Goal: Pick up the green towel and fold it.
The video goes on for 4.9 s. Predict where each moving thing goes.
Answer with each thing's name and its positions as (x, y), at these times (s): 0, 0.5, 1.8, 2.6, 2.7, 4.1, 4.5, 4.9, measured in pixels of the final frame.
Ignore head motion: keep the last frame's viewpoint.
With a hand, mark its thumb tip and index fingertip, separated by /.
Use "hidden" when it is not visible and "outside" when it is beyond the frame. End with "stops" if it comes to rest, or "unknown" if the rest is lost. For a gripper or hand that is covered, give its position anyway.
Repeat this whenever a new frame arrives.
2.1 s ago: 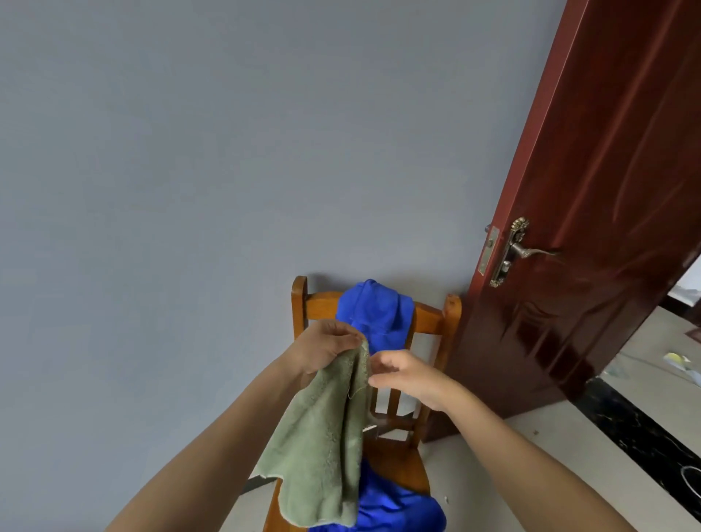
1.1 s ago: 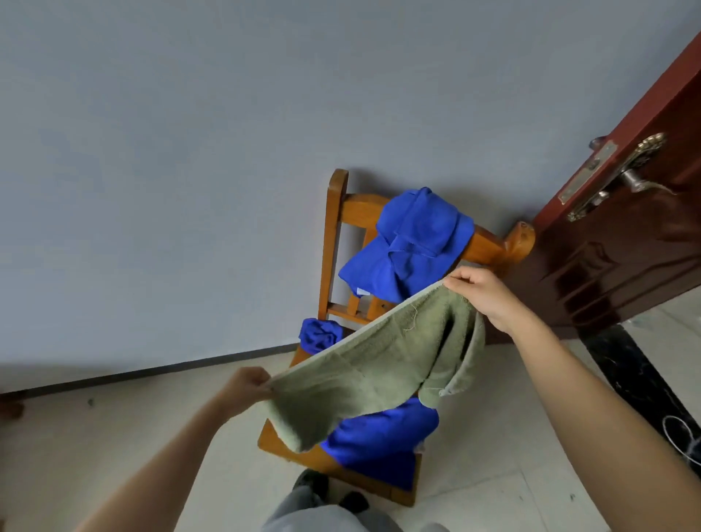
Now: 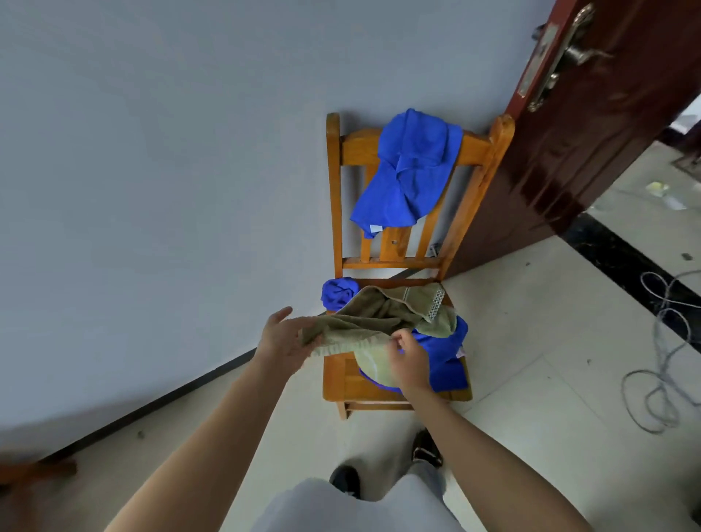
green striped towel: (381, 324) (389, 331) (445, 145) (494, 130) (523, 179) (439, 355) (413, 347) (404, 352)
left hand: (318, 324)/(310, 312) (332, 352)/(333, 333) outside outside (327, 34)/(367, 46) (356, 348)/(360, 349) (343, 338)/(348, 339) (335, 339)/(340, 340)
right hand: (390, 339)/(386, 343) (398, 352)/(399, 345) outside outside (686, 4)/outside (501, 321)/(500, 323) (471, 322)/(470, 323) (445, 322)/(443, 323)

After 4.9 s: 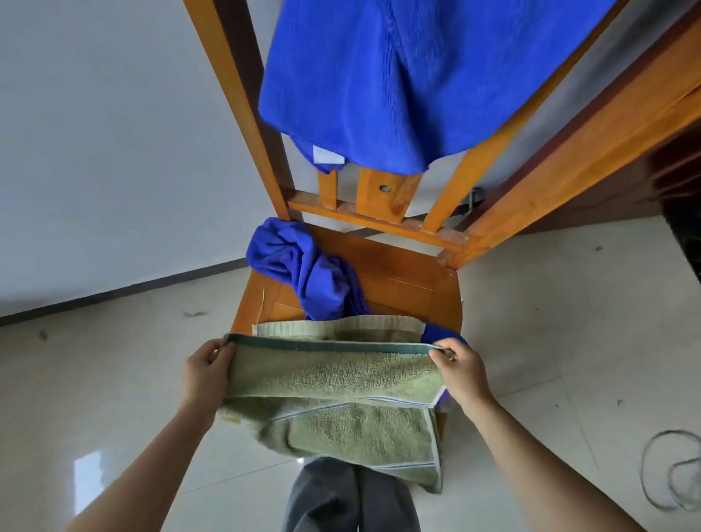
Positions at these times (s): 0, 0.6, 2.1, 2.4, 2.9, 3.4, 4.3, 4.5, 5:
green striped towel: (342, 393) (343, 387) (339, 393) (340, 391) (333, 385) (372, 290) (353, 415) (347, 417) (345, 393)
left hand: (230, 342)/(238, 344) (265, 331)/(265, 331) (259, 341)/(261, 331) (265, 336)/(271, 330) (190, 340)/(182, 339) (29, 266)/(29, 240) (201, 464)/(202, 450) (208, 481)/(226, 471) (243, 373)/(247, 361)
right hand: (434, 352)/(430, 351) (419, 328)/(419, 330) (420, 332)/(421, 333) (419, 328)/(418, 326) (491, 345)/(493, 364) (664, 268)/outside (505, 435)/(506, 442) (464, 443)/(460, 451) (449, 353)/(443, 351)

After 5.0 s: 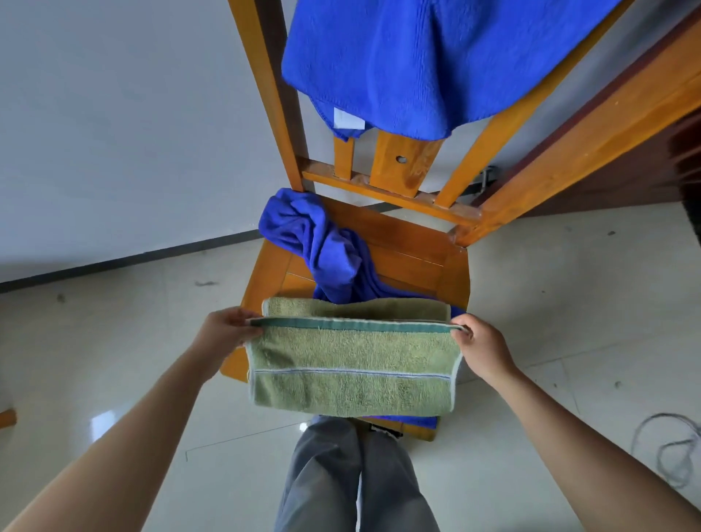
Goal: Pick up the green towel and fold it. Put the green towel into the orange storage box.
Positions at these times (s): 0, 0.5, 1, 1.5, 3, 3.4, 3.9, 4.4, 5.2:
green striped towel: (353, 360) (350, 350) (358, 353) (357, 353) (314, 345) (310, 345) (310, 343) (309, 347) hidden
left hand: (256, 337)/(260, 326) (278, 310)/(266, 296) (292, 359)/(288, 327) (330, 426)/(331, 385) (281, 370)/(273, 348) (266, 374)/(247, 349) (281, 408)/(299, 363) (280, 389)/(284, 370) unknown
right hand: (456, 327)/(449, 325) (430, 332)/(428, 316) (451, 369)/(468, 357) (438, 387)/(441, 399) (312, 396)/(302, 386) (339, 438)/(329, 397) (339, 393)/(330, 392) (358, 406)/(339, 386) unknown

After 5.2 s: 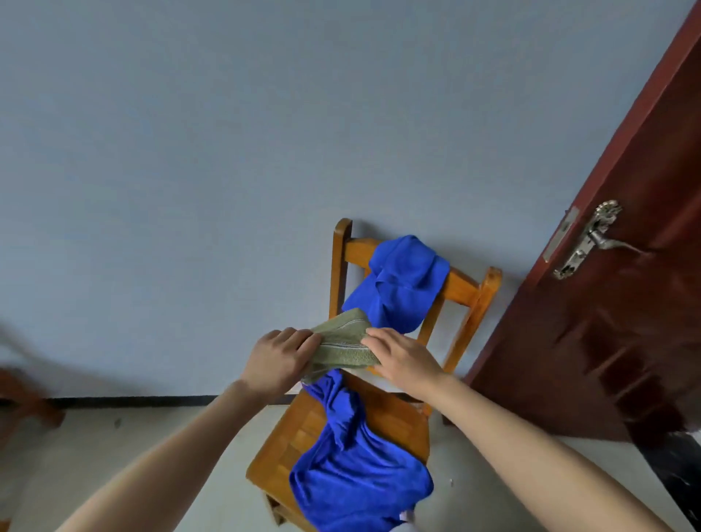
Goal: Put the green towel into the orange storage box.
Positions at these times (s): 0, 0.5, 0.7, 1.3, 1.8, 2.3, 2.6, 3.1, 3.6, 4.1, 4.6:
green striped towel: (342, 342) (302, 434) outside hidden hidden hidden hidden hidden hidden hidden hidden
left hand: (319, 340)/(316, 333) (271, 432)/(263, 410) outside unknown
right hand: (380, 378)/(367, 342) (348, 386)/(329, 382) (234, 473)/(208, 476) unknown

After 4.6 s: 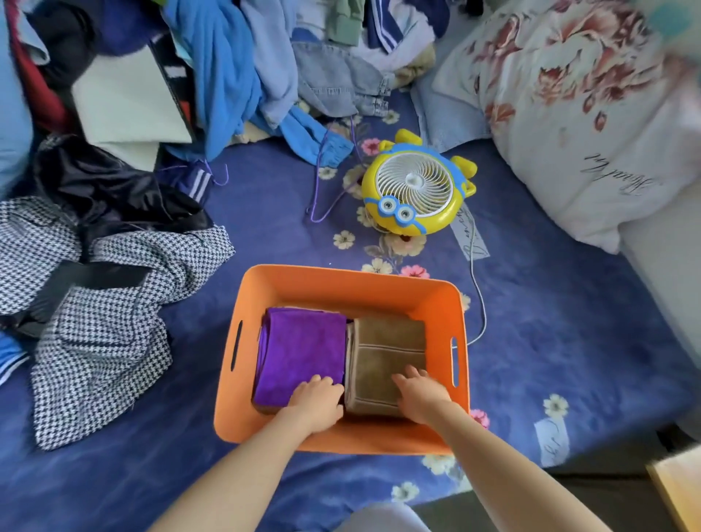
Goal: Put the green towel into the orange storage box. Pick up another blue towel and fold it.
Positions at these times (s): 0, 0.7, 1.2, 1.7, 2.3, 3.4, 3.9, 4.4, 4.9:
left hand: (338, 400)/(335, 387) (251, 318)/(258, 285) (150, 260)/(157, 202) outside unknown
right hand: (401, 392)/(393, 369) (416, 352)/(410, 300) (453, 299)/(458, 207) (374, 443)/(314, 377) outside unknown

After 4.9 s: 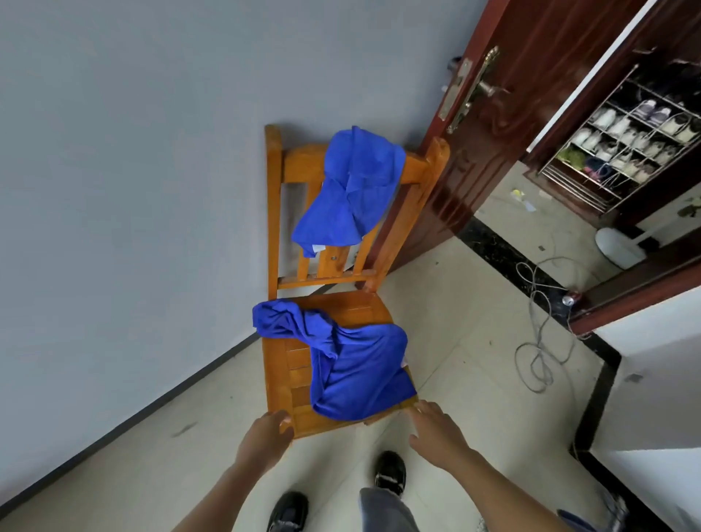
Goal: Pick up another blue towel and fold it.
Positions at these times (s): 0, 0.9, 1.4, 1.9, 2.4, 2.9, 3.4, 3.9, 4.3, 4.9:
blue towel: (348, 362) (348, 362) (348, 362) (356, 362) (385, 336) (368, 249) (360, 261) (336, 391) (332, 337) (336, 311)
left hand: (290, 421)/(291, 413) (359, 462)/(351, 431) (335, 453)/(338, 425) (349, 437)/(345, 433) (365, 345)/(361, 352) (331, 274)/(339, 271) (311, 311)/(315, 305) (328, 295)/(332, 297) (313, 288)/(326, 285) (327, 263)/(326, 260)
right hand: (412, 425)/(402, 404) (413, 423)/(405, 408) (406, 420)/(393, 409) (412, 424)/(408, 409) (428, 306)/(422, 303) (442, 157)/(442, 151) (454, 150)/(447, 145) (357, 368)/(354, 358) (357, 322)/(376, 328) (376, 300)/(370, 291)

